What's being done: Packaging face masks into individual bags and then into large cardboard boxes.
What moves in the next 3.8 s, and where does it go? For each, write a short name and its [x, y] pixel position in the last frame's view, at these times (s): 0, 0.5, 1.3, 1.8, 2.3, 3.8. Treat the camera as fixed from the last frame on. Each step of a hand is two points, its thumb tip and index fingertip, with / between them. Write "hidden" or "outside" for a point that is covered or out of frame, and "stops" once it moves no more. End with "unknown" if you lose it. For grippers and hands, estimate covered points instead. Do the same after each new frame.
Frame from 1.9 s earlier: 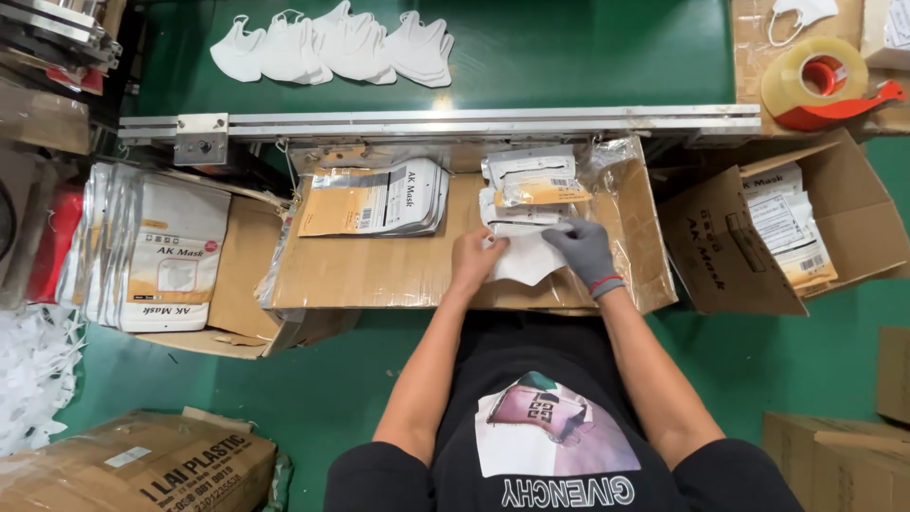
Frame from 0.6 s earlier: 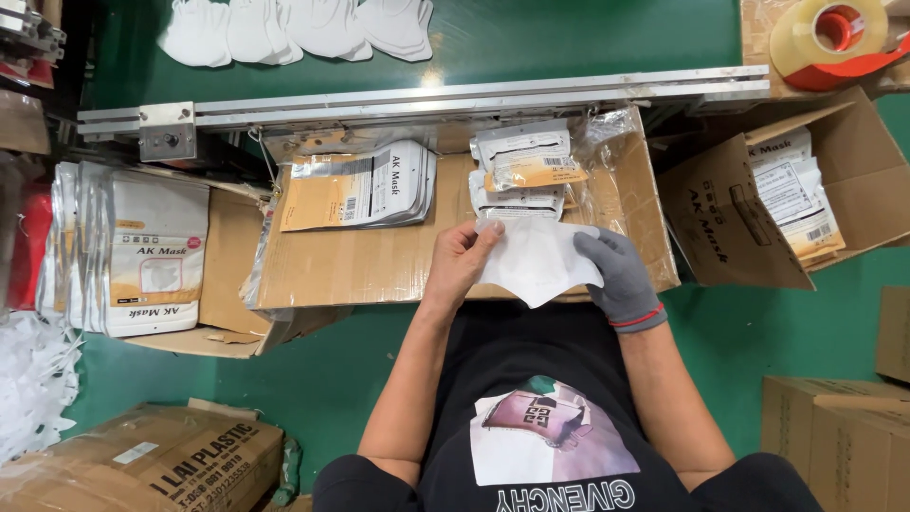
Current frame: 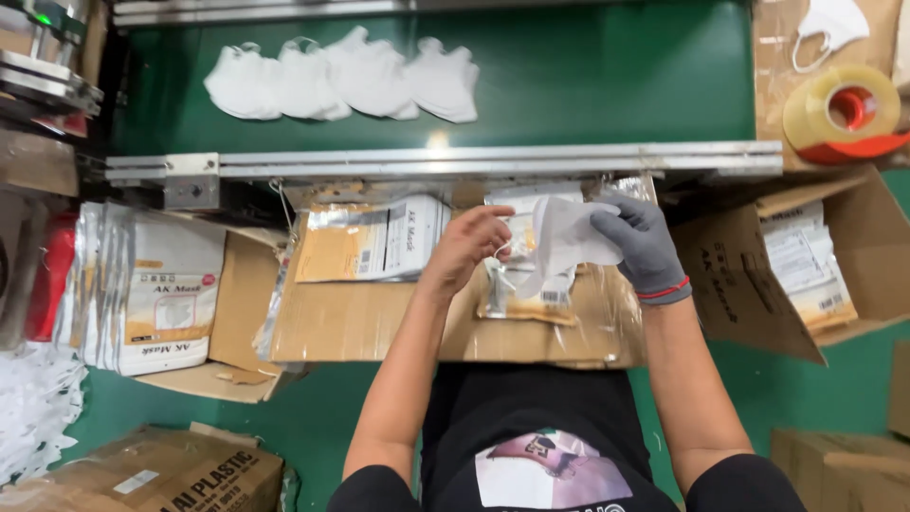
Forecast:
bunch of white face masks: [441, 82] [490, 57] [516, 22] [472, 32] [362, 47] [453, 124]
left hand: [497, 241]/[511, 222] [484, 89]/[474, 102] [424, 44]/[393, 25] [330, 61]/[295, 50] [364, 90]/[342, 66] [417, 211]/[417, 211]
right hand: [598, 218]/[588, 207] [543, 76]/[565, 78] [524, 29]/[528, 16] [483, 33]/[490, 16] [396, 53]/[393, 4] [479, 123]/[467, 124]

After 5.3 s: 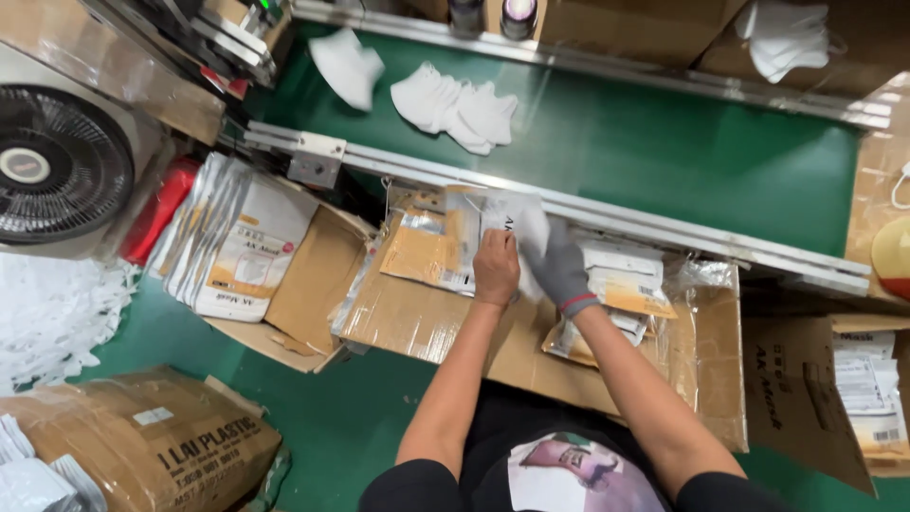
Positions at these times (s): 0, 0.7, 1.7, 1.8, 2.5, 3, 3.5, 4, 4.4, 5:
white and orange AK Mask bag: [481, 228] [552, 233] [520, 281] [534, 280] [614, 302] [605, 298] stops
bunch of white face masks: [479, 117] [479, 117] [479, 117] [479, 117] [479, 117] [556, 118] [575, 88] [558, 79] [563, 105] [568, 79]
left hand: [512, 238]/[510, 237] [540, 252]/[537, 254] [494, 220]/[495, 224] [498, 230]/[500, 233] [520, 261]/[522, 245] [514, 126]/[500, 121] [548, 123]/[534, 106] [534, 117]/[530, 101] [519, 132]/[521, 119] [500, 108]/[492, 106]
right hand: [525, 248]/[543, 230] [557, 231]/[561, 219] [578, 326]/[574, 324] [593, 326]/[586, 320] [636, 249]/[663, 241] [553, 138]/[567, 132] [571, 110]/[587, 92] [559, 97]/[571, 78] [575, 122]/[583, 105] [565, 101]/[584, 74]

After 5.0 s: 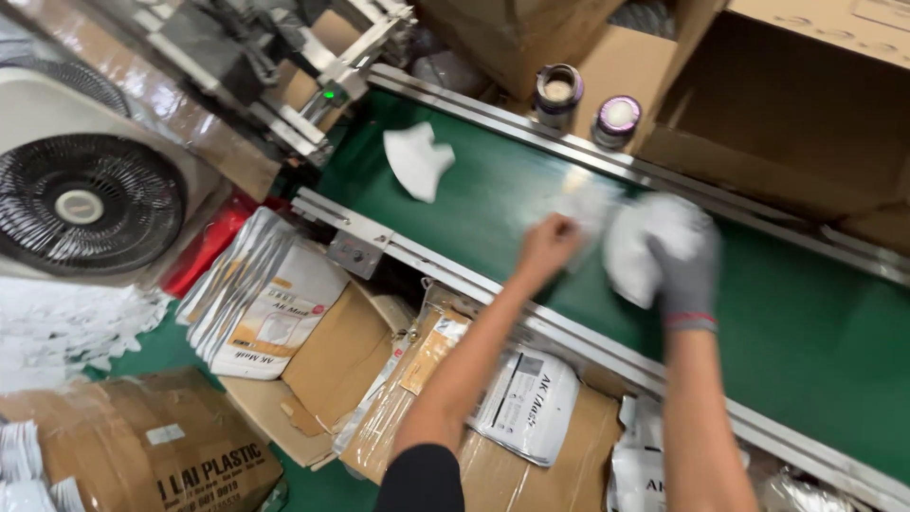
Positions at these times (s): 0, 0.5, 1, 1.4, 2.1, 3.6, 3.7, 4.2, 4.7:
bunch of white face masks: [653, 247] [595, 281] [611, 349] [651, 397] [544, 459] hidden hidden hidden hidden
white and orange AK Mask bag: [509, 397] [509, 397] [509, 397] [492, 381] [477, 378] [597, 411] [590, 421] [605, 500] [614, 456]
left hand: [565, 228]/[557, 221] [572, 285]/[559, 254] [584, 327]/[579, 275] [523, 405]/[512, 395] [520, 404]/[519, 391] [580, 479]/[576, 476] [584, 500]/[581, 487] [605, 483]/[590, 470] [580, 377]/[576, 382]
right hand: [645, 247]/[674, 218] [598, 290]/[623, 241] [600, 310]/[628, 270] [642, 351]/[652, 326] [573, 396]/[564, 379] [601, 421]/[608, 402] [598, 430]/[602, 422] [612, 468]/[628, 461] outside/[667, 500]

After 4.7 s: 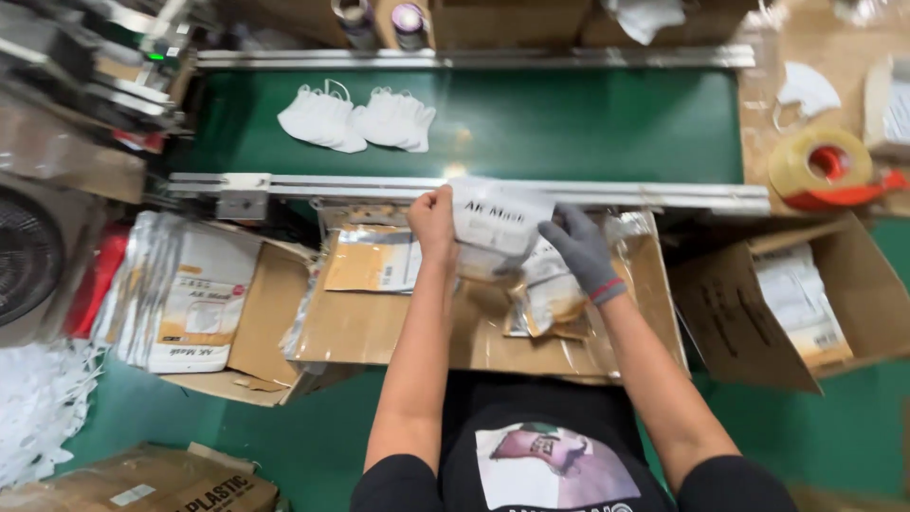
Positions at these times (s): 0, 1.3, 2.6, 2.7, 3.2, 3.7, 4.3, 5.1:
AK Mask cardboard box: [779, 306] [799, 302] [762, 309] [766, 293] [765, 287] [818, 290] [840, 313] [881, 292]
orange tape dispenser with clear tape: [825, 171] [825, 171] [825, 171] [825, 171] [825, 171] [825, 171] [868, 212] [847, 315]
left hand: [452, 188]/[454, 198] [755, 290]/[737, 236] [812, 291]/[791, 263] [808, 281]/[790, 258] [847, 270]/[845, 241] [867, 293]/[864, 262] [888, 219]/[859, 204] [861, 305]/[831, 301]
right hand: [534, 238]/[538, 232] [786, 316]/[800, 310] [867, 299]/[862, 281] [826, 306]/[831, 283] [836, 318]/[797, 316] outside [868, 308]/[879, 288] [909, 304]/[885, 303]

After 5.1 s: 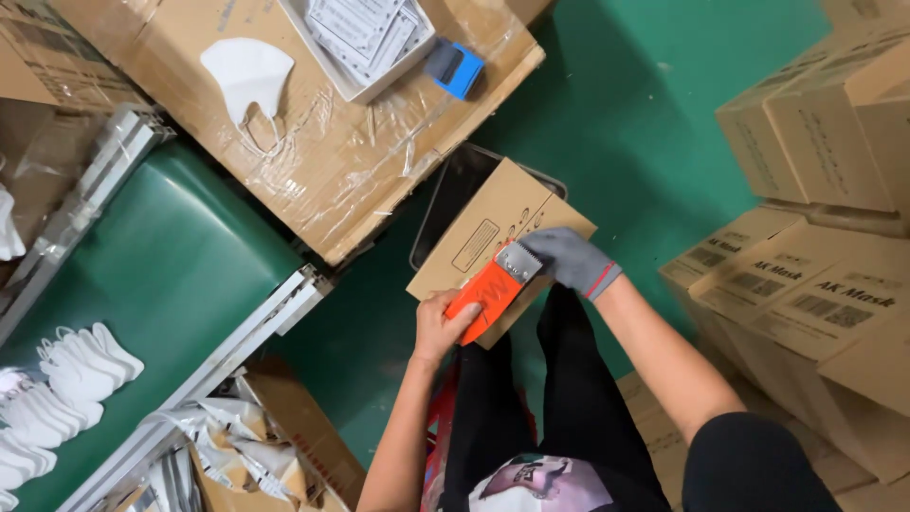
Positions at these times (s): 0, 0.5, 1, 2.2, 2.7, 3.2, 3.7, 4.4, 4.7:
AK Mask cardboard box: [498, 249] [492, 244] [488, 236] [439, 211] [428, 206] [459, 230] [459, 230] [516, 221] [617, 152]
orange tape dispenser with clear tape: [491, 292] [510, 244] [498, 223] [419, 291] [414, 298] [396, 318] [313, 149] [265, 167] [265, 167]
blue and black stamp: [455, 68] [455, 68] [455, 68] [455, 68] [455, 68] [442, 57] [478, 162] [394, 60] [394, 60]
left hand: [476, 306]/[466, 298] [507, 257]/[479, 277] [506, 234]/[479, 256] [428, 292]/[419, 287] [430, 272]/[426, 294] [394, 311]/[398, 329] [392, 182]/[336, 154] [425, 257]/[443, 246] [578, 128]/[533, 108]
right hand: [526, 239]/[513, 246] [534, 178]/[537, 181] [537, 144]/[531, 147] [438, 216]/[429, 185] [433, 220]/[421, 191] [465, 86]/[479, 35] [485, 156]/[508, 130] [556, 134]/[542, 145] [665, 158]/[655, 168]

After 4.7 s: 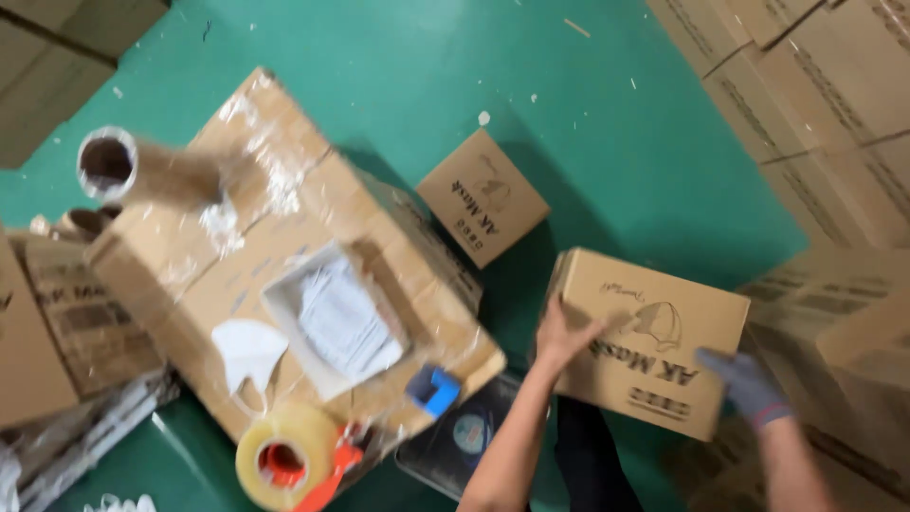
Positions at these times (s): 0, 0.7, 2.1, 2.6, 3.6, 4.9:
AK Mask cardboard box: [647, 343] [487, 163] hidden hidden hidden hidden
left hand: [605, 324]/[558, 288] [489, 151]/[444, 126] outside [197, 463]/[184, 474] outside outside
right hand: [697, 346]/[687, 346] [513, 226]/[514, 226] [244, 405]/[253, 360] [231, 422]/[227, 396] outside/[133, 503] outside

